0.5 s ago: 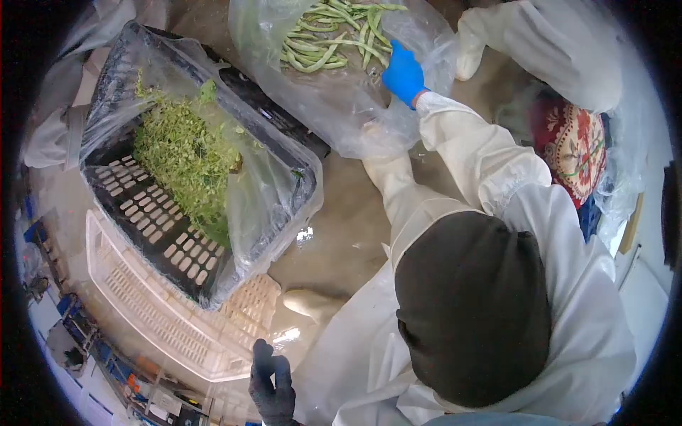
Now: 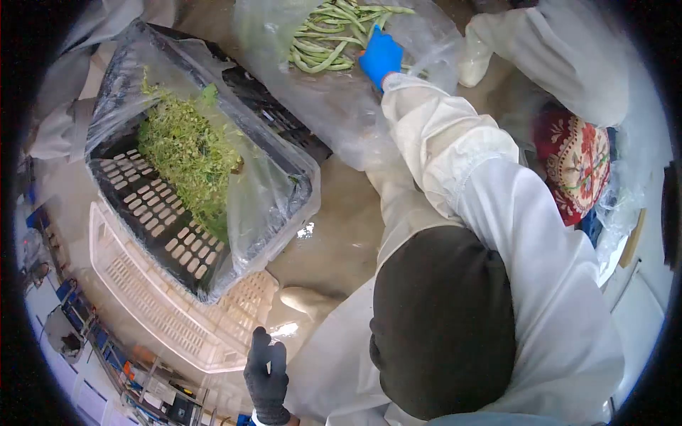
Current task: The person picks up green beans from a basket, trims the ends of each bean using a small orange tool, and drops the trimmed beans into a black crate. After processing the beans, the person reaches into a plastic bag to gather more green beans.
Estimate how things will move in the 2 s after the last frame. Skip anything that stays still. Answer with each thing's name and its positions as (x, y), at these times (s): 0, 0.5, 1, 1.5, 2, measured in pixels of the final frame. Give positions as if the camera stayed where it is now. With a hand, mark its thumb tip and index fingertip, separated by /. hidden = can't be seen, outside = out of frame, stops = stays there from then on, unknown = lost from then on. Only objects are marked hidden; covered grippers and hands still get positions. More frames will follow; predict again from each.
bunch of green beans: (373, 29) (422, 33) (375, 56) (386, 93) (374, 54)
right hand: (362, 52)/(379, 28) (410, 27)/(395, 27) (384, 71)/(390, 48) (404, 100)/(404, 88) (389, 57)/(391, 48)

